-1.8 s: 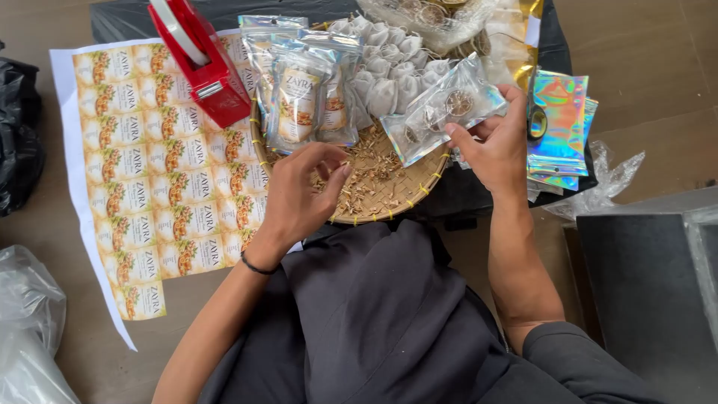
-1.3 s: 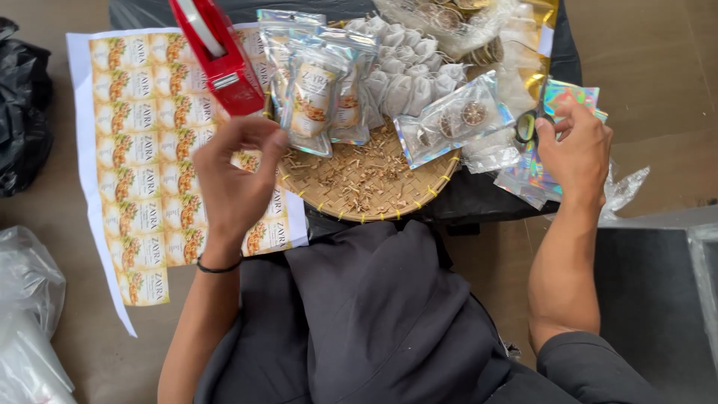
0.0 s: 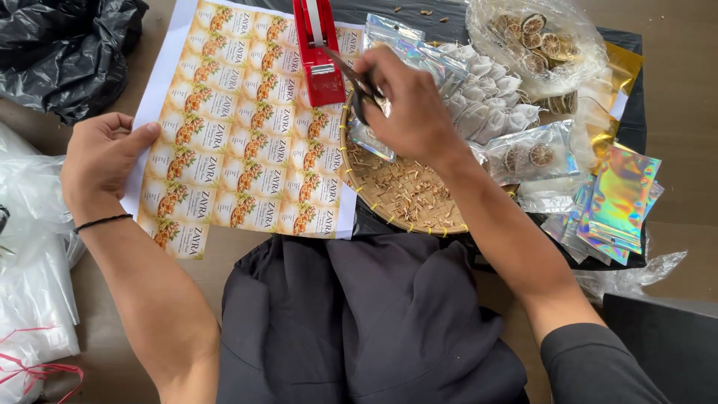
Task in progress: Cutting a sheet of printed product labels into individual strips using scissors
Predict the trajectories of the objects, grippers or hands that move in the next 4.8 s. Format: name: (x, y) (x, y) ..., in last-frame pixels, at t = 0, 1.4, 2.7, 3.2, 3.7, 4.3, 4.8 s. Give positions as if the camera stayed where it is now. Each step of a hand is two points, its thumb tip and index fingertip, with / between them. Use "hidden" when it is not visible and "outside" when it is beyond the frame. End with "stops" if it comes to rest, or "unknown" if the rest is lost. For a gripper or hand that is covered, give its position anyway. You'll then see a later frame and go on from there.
sheet of printed labels: (249, 126) (240, 119) hidden hidden (509, 53) (488, 108) (529, 110)
black-handled scissors: (357, 83) (330, 65) (379, 57) (492, 140) (568, 145) (603, 151) (646, 152)
red tape dispenser: (319, 50) (317, 45) (344, 35) stops
left hand: (158, 125)/(145, 139) (141, 111)/(130, 128) unknown
right hand: (362, 103)/(359, 76) (343, 77)/(333, 51) (366, 80)/(381, 44) (458, 152)/(465, 126) (557, 151)/(540, 130) (562, 153)/(596, 144) (606, 149)/(644, 139)

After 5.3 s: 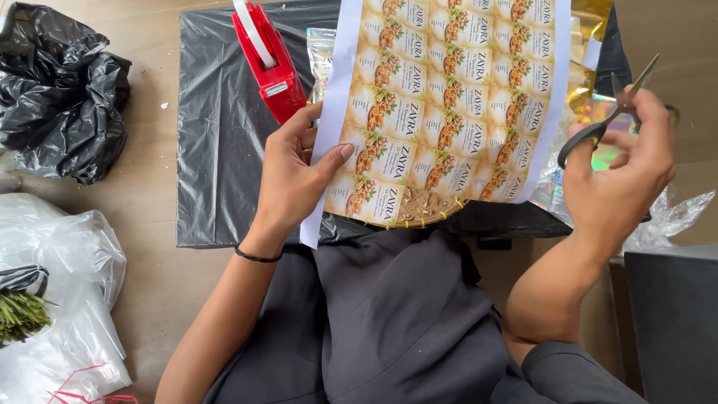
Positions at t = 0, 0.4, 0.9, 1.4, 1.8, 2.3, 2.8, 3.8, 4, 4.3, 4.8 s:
sheet of printed labels: (443, 95) (441, 91) (387, 71) (301, 117) (311, 92) (327, 122) (320, 111) (272, 117) (271, 109) (261, 114) (245, 118)
black-handled scissors: (618, 109) (471, 182) (487, 204) (493, 192) (472, 161) (512, 92) (524, 111) (441, 126) (431, 130) (408, 140) (369, 191)
left hand: (352, 146)/(339, 108) (344, 145)/(321, 94) (313, 133)/(232, 59) (331, 213)/(292, 193) (382, 175)/(360, 123) (403, 211)/(406, 153) (369, 191)/(386, 179) (365, 149)/(339, 127) (335, 135)/(348, 135) (330, 139)/(346, 149) (312, 134)/(320, 137)
right hand: (591, 124)/(623, 94) (472, 204)/(460, 169) (475, 238)/(466, 195) (472, 233)/(475, 176) (459, 177)/(463, 139) (479, 95)/(507, 79) (491, 111)/(528, 100) (417, 124)/(448, 115) (404, 133)/(429, 122) (382, 147)/(403, 133) (366, 216)/(357, 190)

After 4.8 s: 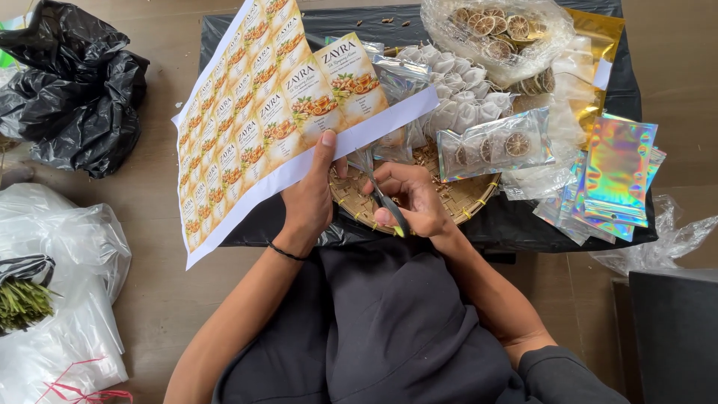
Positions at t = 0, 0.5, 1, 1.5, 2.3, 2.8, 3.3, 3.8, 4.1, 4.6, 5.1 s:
left hand: (327, 136)/(335, 140) (333, 141)/(334, 144) (339, 139)/(342, 158) (341, 142)/(344, 157) (344, 137)/(347, 168) (344, 139)/(348, 166) (341, 138)/(348, 164) (338, 139)/(344, 158) (338, 141)/(344, 159) (342, 139)/(351, 162) (346, 142)/(354, 163)
right hand: (377, 219)/(368, 193) (380, 209)/(371, 187) (377, 204)/(372, 183) (376, 203)/(370, 179) stops

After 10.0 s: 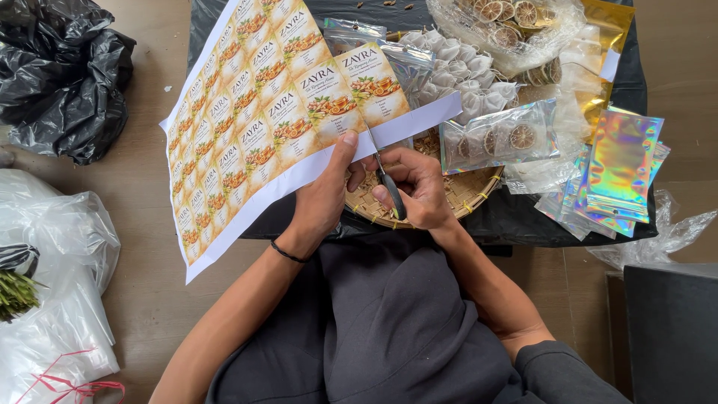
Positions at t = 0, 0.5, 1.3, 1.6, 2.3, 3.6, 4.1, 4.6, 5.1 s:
left hand: (345, 140)/(362, 159) (349, 139)/(367, 160) (353, 131)/(366, 158) (356, 135)/(365, 163) (360, 136)/(366, 169) (359, 138)/(360, 176) (324, 132)/(340, 129) (327, 137)/(336, 145) (336, 137)/(342, 141)

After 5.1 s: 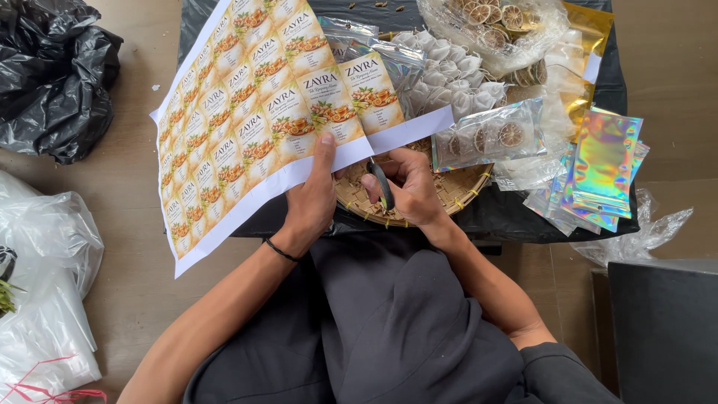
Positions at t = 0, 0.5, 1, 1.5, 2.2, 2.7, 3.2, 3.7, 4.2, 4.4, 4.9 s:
left hand: (330, 129)/(335, 134) (332, 133)/(328, 126) (331, 138)/(325, 123) (331, 134)/(331, 128) (329, 132)/(330, 128) (336, 135)/(334, 126) (339, 139)/(330, 124) (341, 144)/(330, 129) (343, 148)/(330, 130) (348, 147)/(336, 131) (350, 148)/(338, 131)
right hand: (360, 177)/(354, 164) (363, 176)/(357, 166) (360, 177)/(354, 165) (360, 175)/(354, 163) (361, 177)/(355, 164) (364, 176)/(357, 160) (364, 175)/(361, 169) (362, 172)/(365, 182) (360, 170)/(370, 192) stops

